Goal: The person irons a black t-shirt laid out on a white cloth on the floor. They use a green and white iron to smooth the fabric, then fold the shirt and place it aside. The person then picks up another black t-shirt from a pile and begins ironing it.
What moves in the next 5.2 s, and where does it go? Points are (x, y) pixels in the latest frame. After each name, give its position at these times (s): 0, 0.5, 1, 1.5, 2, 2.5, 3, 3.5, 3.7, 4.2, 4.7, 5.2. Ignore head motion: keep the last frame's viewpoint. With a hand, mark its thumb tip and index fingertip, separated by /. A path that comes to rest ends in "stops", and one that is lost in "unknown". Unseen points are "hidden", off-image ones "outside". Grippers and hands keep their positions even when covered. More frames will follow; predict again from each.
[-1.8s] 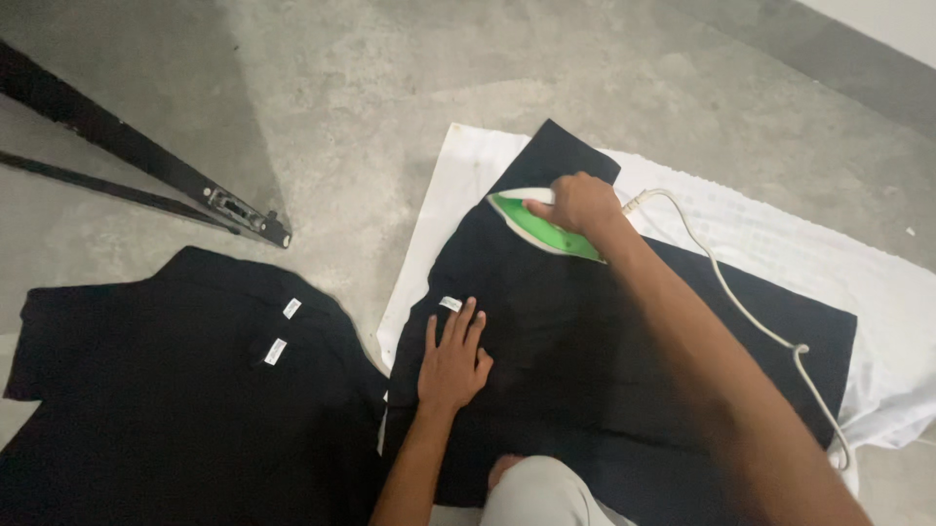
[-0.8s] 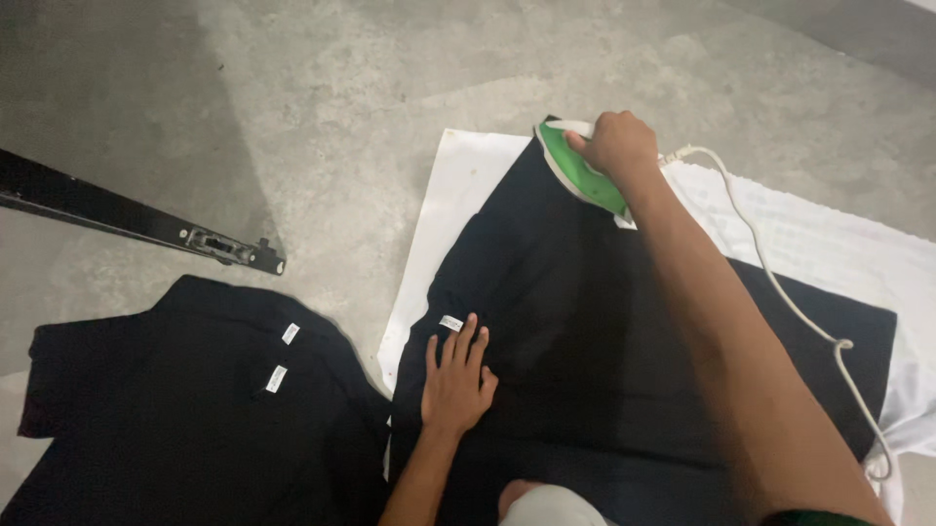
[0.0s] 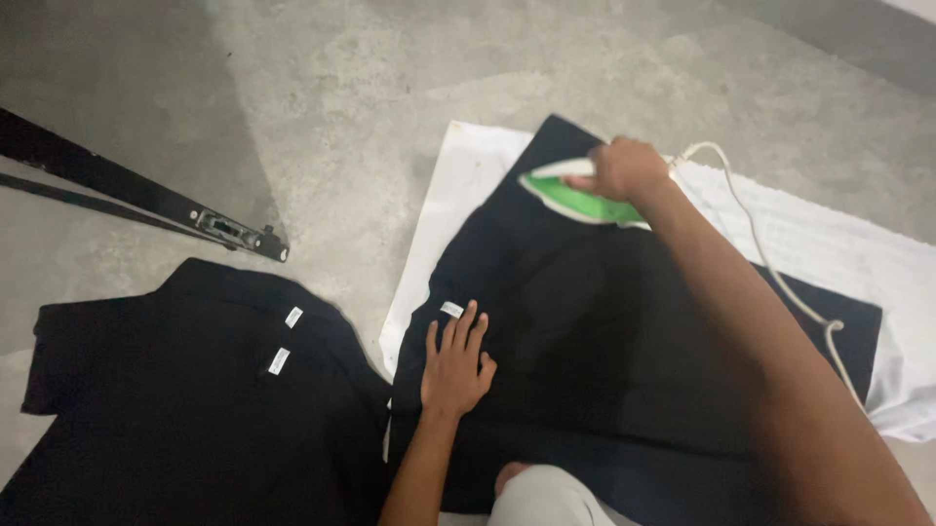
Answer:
green and white iron: (588, 193) (603, 169) (734, 366) (564, 324) (549, 296) (752, 345) (800, 385) (878, 366) (781, 413) (778, 431) (724, 348) (822, 334)
left hand: (483, 355)/(484, 316) (486, 352)/(486, 311) (487, 353)/(485, 306) (441, 252)/(428, 246) (474, 290)/(472, 269) (471, 325)/(455, 285) stops
right hand: (561, 180)/(598, 168) (583, 145)/(622, 151) (710, 346)/(746, 352) (532, 317)/(566, 308) (511, 273)/(546, 277) (732, 325)/(768, 331) (788, 372)/(817, 374) (870, 341)/(900, 350) (778, 427)/(787, 407) (758, 448)/(783, 434) (705, 345)/(733, 341) (813, 320)/(843, 324)

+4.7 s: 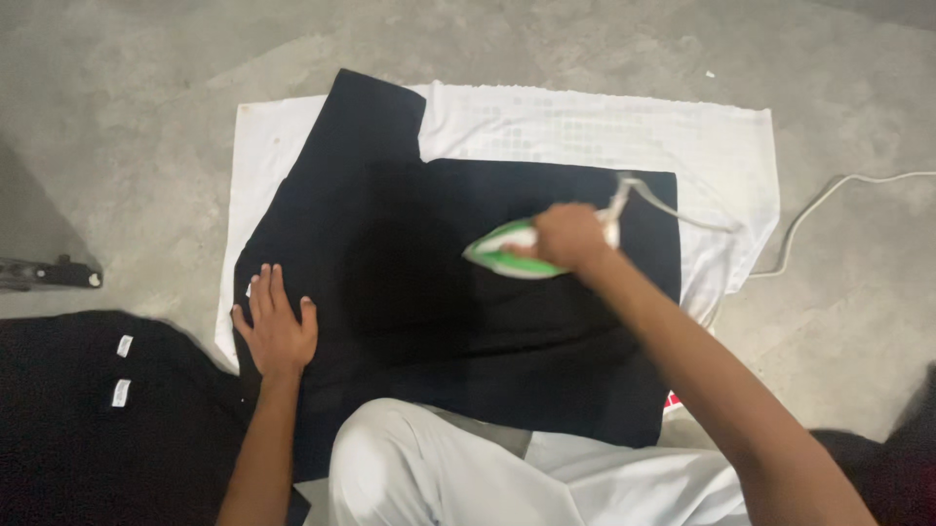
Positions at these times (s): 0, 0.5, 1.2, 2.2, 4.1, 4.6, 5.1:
green and white iron: (529, 247) (614, 210) (652, 283) (806, 172) (773, 187) stops
black t-shirt: (453, 289) (453, 289) (453, 289) (453, 289) (464, 190) (467, 165) (476, 165)
right hand: (506, 249)/(540, 238) (597, 199)/(631, 196) (638, 291)/(663, 273) (803, 203)/(786, 185) (729, 121)/(740, 134) (588, 333)/(607, 297) (644, 276)/(647, 272)

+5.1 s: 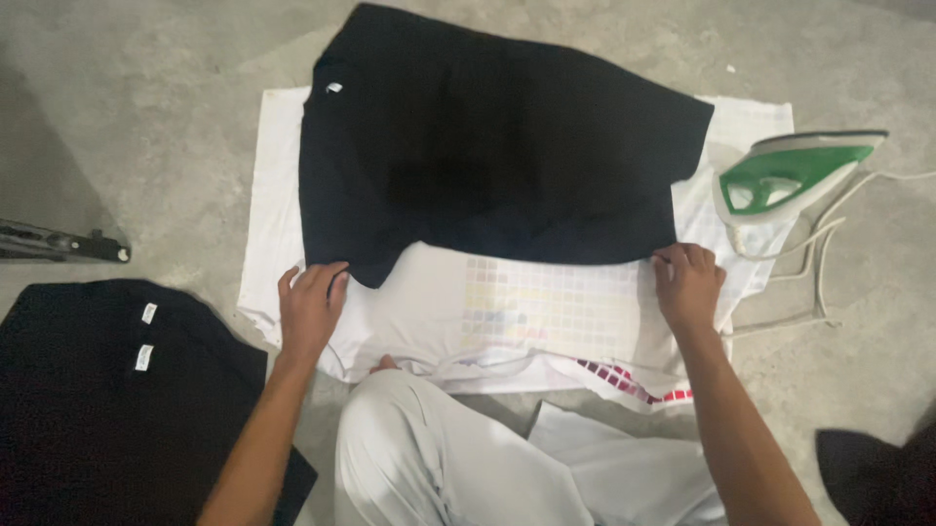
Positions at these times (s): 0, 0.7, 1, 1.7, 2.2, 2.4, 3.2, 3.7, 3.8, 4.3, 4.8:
green and white iron: (794, 174) (794, 174) (794, 174) (794, 174) (795, 157) (769, 201) (629, 273) (650, 304) (666, 283) (631, 237) (533, 260)
black t-shirt: (490, 149) (491, 190) stops
left hand: (345, 280)/(349, 272) (348, 231)/(351, 213) (370, 191)/(365, 163) (354, 270)/(346, 236) (350, 275)/(345, 243) (349, 278)/(344, 246) (344, 298)/(340, 262) (345, 295)/(342, 257) stops
right hand: (656, 265)/(659, 261) (658, 247)/(681, 232) (642, 243)/(678, 221) (755, 250)/(791, 256) (781, 190)/(809, 180) (764, 202)/(786, 196) (608, 263)/(651, 271) (640, 296)/(675, 295) (651, 274)/(687, 277) (613, 209)/(655, 234) (518, 246)/(556, 245)

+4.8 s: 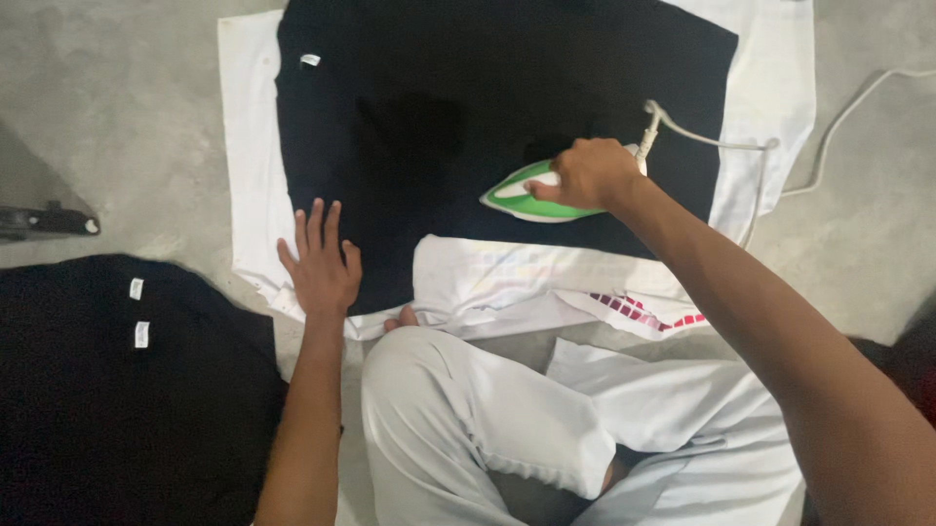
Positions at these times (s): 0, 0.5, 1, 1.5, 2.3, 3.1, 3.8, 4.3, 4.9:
green and white iron: (551, 191) (513, 164) (507, 200) (444, 171) (392, 146) (349, 158) (423, 138) (467, 179) (681, 207)
left hand: (347, 241)/(337, 202) (348, 243)/(338, 203) (348, 240)/(338, 201) (346, 242)/(336, 202) (332, 255)/(312, 217) (327, 254)/(311, 224) (326, 256)/(319, 235) stops
right hand: (534, 177)/(572, 173) (486, 153)/(531, 157) (480, 190)/(524, 190) (405, 151)/(455, 146) (337, 120)/(389, 125) (294, 140)/(341, 133) (384, 125)/(430, 121) (436, 162)/(478, 165) (660, 197)/(698, 203)

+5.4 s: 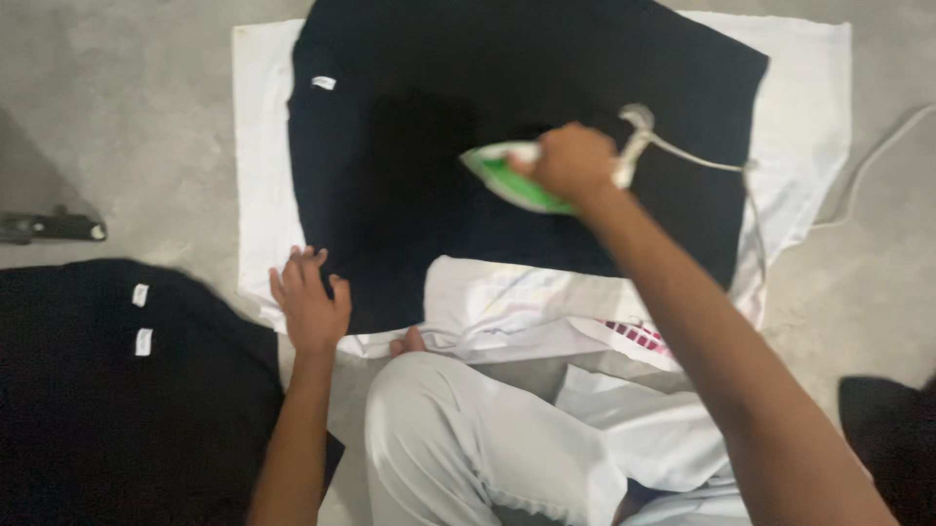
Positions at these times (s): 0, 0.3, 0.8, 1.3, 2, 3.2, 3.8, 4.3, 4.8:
green and white iron: (529, 177) (647, 192) (522, 239) (566, 254) (406, 260) (351, 253) (350, 276) (385, 310) (343, 218)
left hand: (333, 279)/(323, 255) (333, 277)/(324, 248) (332, 270)/(315, 234) (323, 124)/(306, 114) (349, 296)/(346, 258) (334, 298)/(334, 285) (271, 317)/(265, 306) (302, 293)/(287, 284) (326, 285)/(304, 271)
right hand: (509, 161)/(553, 165) (626, 159)/(671, 185) (507, 211)/(544, 233) (559, 230)/(591, 253) (400, 243)/(387, 212) (337, 247)/(326, 229) (329, 273)/(335, 254) (366, 307)/(372, 286) (316, 193)/(305, 168)

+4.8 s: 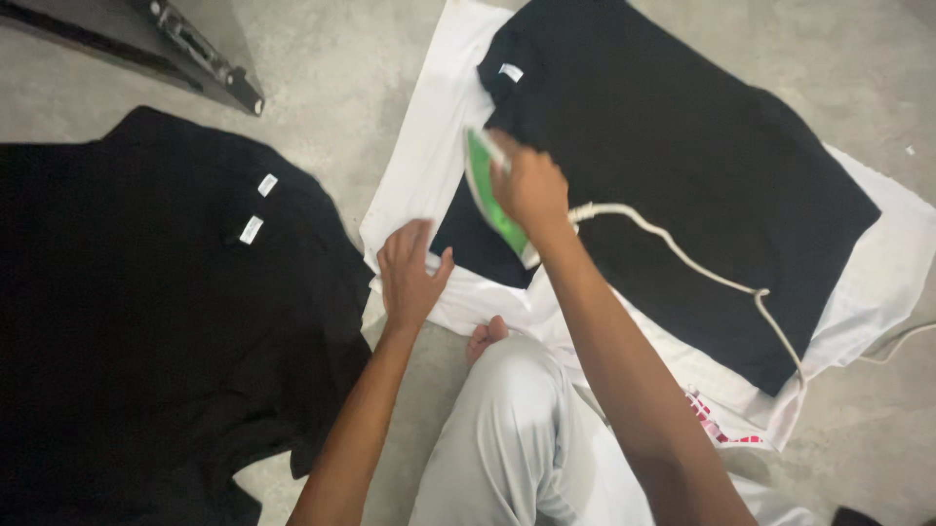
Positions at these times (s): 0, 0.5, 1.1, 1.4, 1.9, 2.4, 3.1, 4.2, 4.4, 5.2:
green and white iron: (502, 194) (677, 347) (625, 252) (520, 168) (586, 172) (614, 219) (750, 256) (834, 346) (828, 373) (895, 411)
black t-shirt: (651, 187) (651, 187) (651, 187) (651, 187) (651, 187) (651, 187) (651, 187) (654, 191) (652, 189) (672, 250)
left hand: (450, 247)/(436, 227) (434, 255)/(423, 255) (457, 287)/(461, 258) (455, 295)/(464, 268) (456, 294)/(463, 268) (455, 293)/(463, 266) (453, 293)/(460, 271) (447, 277)/(432, 268) (440, 255)/(429, 256) (705, 409)/(733, 383)
right hand: (493, 163)/(489, 137) (684, 327)/(684, 292) (620, 222)/(637, 226) (501, 145)/(531, 150) (571, 136)/(601, 149) (608, 202)/(635, 204) (748, 233)/(769, 252) (859, 323)/(859, 349) (859, 355)/(856, 389) (926, 398)/(920, 444)

